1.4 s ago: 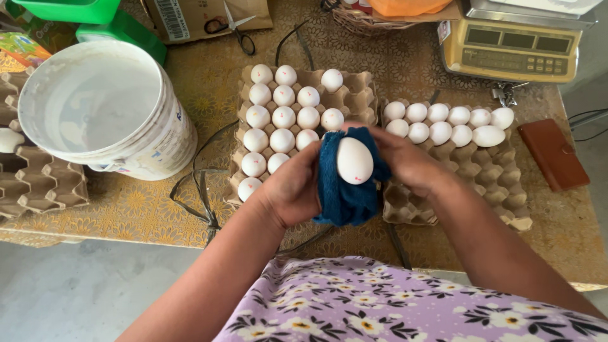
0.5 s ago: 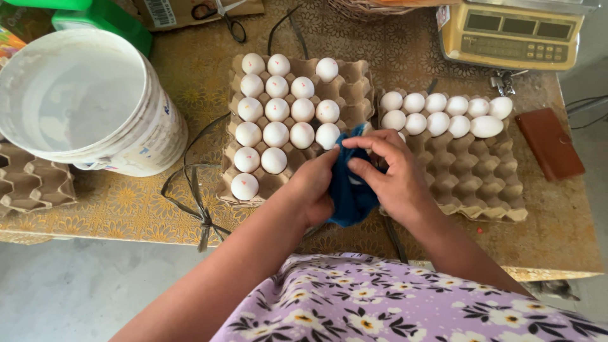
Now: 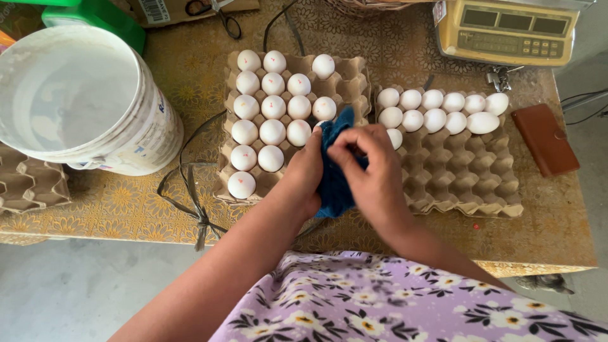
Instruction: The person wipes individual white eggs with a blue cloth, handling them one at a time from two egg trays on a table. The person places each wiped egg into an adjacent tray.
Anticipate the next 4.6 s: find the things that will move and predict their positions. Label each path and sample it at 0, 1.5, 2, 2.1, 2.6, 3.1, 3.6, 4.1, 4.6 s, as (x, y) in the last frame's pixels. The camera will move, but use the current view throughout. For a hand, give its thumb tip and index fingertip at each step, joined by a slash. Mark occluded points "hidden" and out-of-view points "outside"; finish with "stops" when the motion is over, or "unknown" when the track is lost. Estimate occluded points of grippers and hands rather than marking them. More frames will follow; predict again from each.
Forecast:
blue cloth: (335, 176) (333, 178) (335, 169) (332, 172) (348, 163) (360, 168) (341, 179) (339, 186) (345, 188)
white egg: hidden (328, 156) (326, 139) (329, 143) (319, 142) (294, 148) (307, 153) (335, 161) (364, 169)
left hand: (316, 129)/(343, 140) (311, 130)/(338, 138) (305, 118)/(340, 129) (311, 120)/(343, 129) (319, 119)/(340, 132) (305, 136)/(307, 137) (300, 140)/(315, 134) (334, 152)/(334, 143) (313, 118)/(318, 129)
right hand: (333, 152)/(343, 146) (334, 145)/(330, 137) (350, 136)/(341, 121) (335, 138)/(333, 121) (395, 124)/(370, 131) (412, 126)/(381, 137) (355, 159)/(336, 158) (360, 147)/(333, 153) (370, 133)/(339, 141)

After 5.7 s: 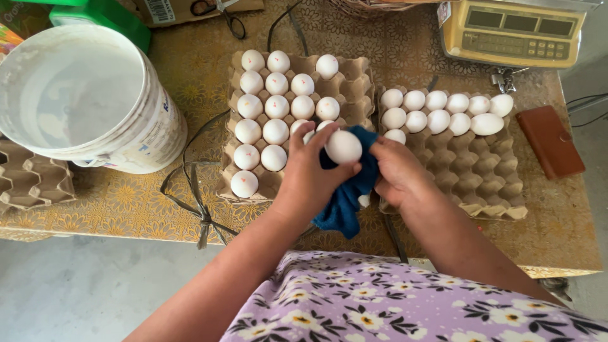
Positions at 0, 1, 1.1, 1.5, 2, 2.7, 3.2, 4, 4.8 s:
blue cloth: (346, 188) (339, 190) (339, 192) (337, 187) (339, 190) (330, 184) (336, 190) (334, 190) (330, 186)
white egg: (343, 147) (334, 153) (337, 151) (324, 145) (327, 156) (354, 156) (346, 149) (321, 156) (327, 143)
left hand: (359, 168)/(336, 121) (339, 174)/(334, 134) (348, 168)/(337, 132) (327, 147)/(320, 131) (312, 139)/(330, 142) (304, 129)/(306, 118) (342, 170)/(318, 132) (334, 174)/(321, 125) (316, 138)/(309, 130)
right hand: (363, 137)/(350, 136) (353, 138)/(337, 141) (357, 139)/(339, 144) (352, 148)/(340, 138) (344, 147)/(340, 134) (368, 125)/(336, 135) (363, 124)/(340, 132) (334, 149)/(329, 137) (354, 135)/(340, 134)

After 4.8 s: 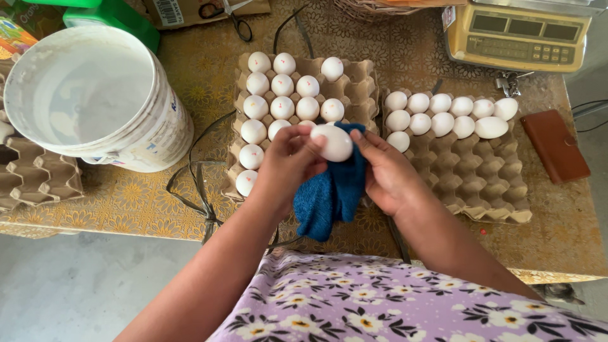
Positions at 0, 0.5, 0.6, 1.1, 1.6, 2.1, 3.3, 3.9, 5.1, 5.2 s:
white egg: (331, 143) (319, 145) (323, 147) (329, 146) (328, 141) (327, 152) (330, 150) (330, 150) (320, 153) (316, 151)
left hand: (320, 137)/(312, 130) (316, 142)/(326, 130) (320, 147)/(324, 130) (339, 162)/(334, 120) (314, 145)/(320, 116) (312, 145)/(329, 134) (310, 141)/(323, 144) (309, 144)/(327, 146) (303, 141)/(321, 147) (297, 144)/(313, 141)
right hand: (358, 135)/(343, 134) (332, 150)/(330, 141) (336, 145)/(332, 133) (347, 133)/(335, 130) (376, 117)/(353, 121) (348, 129)/(338, 129) (351, 131)/(335, 132) (353, 127)/(337, 131) (352, 131)/(337, 131) (345, 139)/(333, 130)

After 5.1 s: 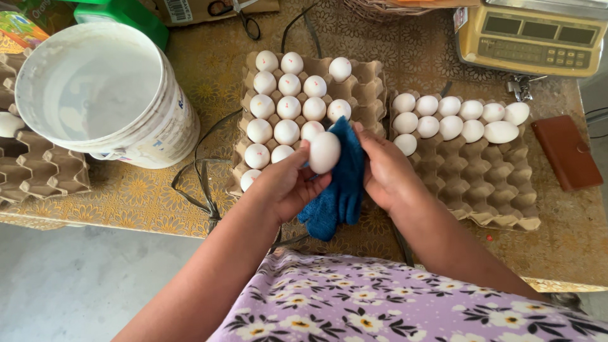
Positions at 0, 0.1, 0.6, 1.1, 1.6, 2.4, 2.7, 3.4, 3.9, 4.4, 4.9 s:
blue cloth: (339, 185) (337, 187) (331, 189) (331, 192) (330, 193) (331, 187) (333, 185) (327, 192) (327, 203) (322, 204) (327, 207)
white egg: (324, 152) (321, 149) (326, 134) (325, 153) (322, 152) (341, 135) (371, 126) (427, 152) stops
white egg: (287, 132) (287, 132) (287, 132) (287, 132) (287, 132) (287, 132) (287, 132) (287, 132) (287, 132) (279, 142) (292, 157)
left hand: (308, 140)/(325, 146) (301, 142)/(318, 140) (324, 136)/(328, 125) (318, 143)/(329, 142) (316, 142)/(322, 137) (331, 148)/(316, 120) (331, 146)/(325, 146) (319, 160)/(320, 161) (301, 168)/(311, 174) (284, 166)/(289, 170) (281, 140)/(303, 149)
right hand: (357, 130)/(342, 130) (349, 138)/(338, 128) (339, 139)/(336, 119) (338, 142)/(329, 134) (333, 147)/(328, 130) (342, 149)/(333, 122) (380, 131)/(365, 125) (410, 122)/(415, 109) (295, 145)/(282, 126) (295, 153)/(278, 127) (309, 158)/(304, 133)

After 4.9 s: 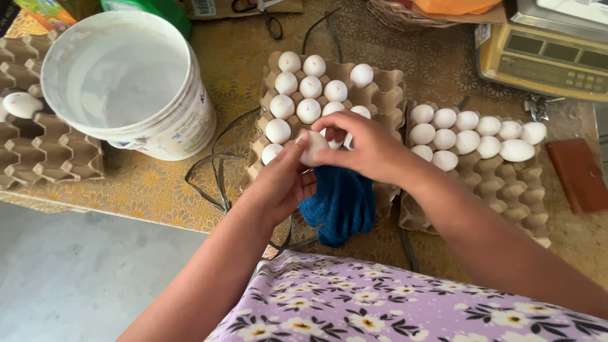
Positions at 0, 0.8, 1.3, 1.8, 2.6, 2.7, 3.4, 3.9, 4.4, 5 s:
blue cloth: (339, 201) (350, 175) (451, 176) (388, 175) (356, 180) (355, 180) (353, 184) (361, 187) (365, 173) (359, 187)
white egg: (313, 147) (311, 104) (316, 142) (330, 116) (283, 132) (275, 143) (355, 170) (404, 166) (388, 143) (370, 156)
left hand: (300, 131)/(320, 143) (298, 85)/(324, 107) (317, 128)/(324, 145) (327, 105)/(342, 114) (279, 116)/(304, 121) (279, 129)/(295, 128) (361, 184)/(345, 132) (344, 120)/(354, 117) (337, 138)/(348, 142) (355, 139)/(362, 142)
right hand: (326, 151)/(322, 127) (382, 202)/(375, 198) (456, 135)/(434, 130) (393, 157)/(383, 144) (397, 192)/(395, 187) (402, 184)/(395, 178) (380, 145)/(366, 142) (418, 133)/(389, 138) (397, 120)/(371, 131) (374, 142)/(360, 133)

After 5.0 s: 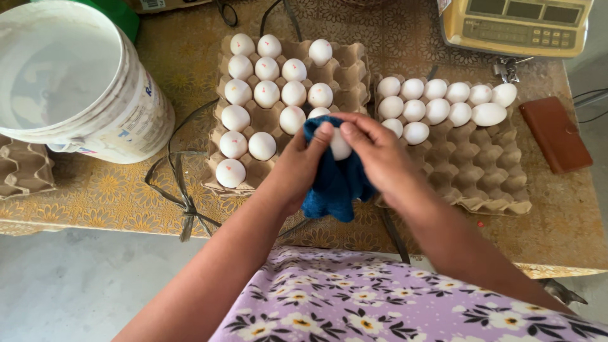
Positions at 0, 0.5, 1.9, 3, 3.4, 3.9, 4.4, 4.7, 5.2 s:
blue cloth: (335, 175) (341, 175) (332, 172) (338, 171) (355, 156) (334, 170) stops
white egg: (339, 143) (337, 148) (324, 144) (337, 145) (346, 166) (335, 145) stops
left hand: (325, 125)/(334, 128) (314, 136)/(338, 141) (294, 123)/(322, 124) (319, 128)/(347, 131) (327, 136)/(361, 144) (311, 132)/(332, 135) (312, 127)/(329, 128) (315, 128)/(333, 129) (316, 133)/(338, 134)
right hand: (344, 127)/(330, 119) (361, 146)/(356, 145) (341, 140)/(334, 122) (357, 117)/(349, 115) (388, 72)/(377, 90) (335, 126)/(331, 122) (343, 122)/(337, 118) (338, 141)/(339, 129) (340, 125)/(336, 122)

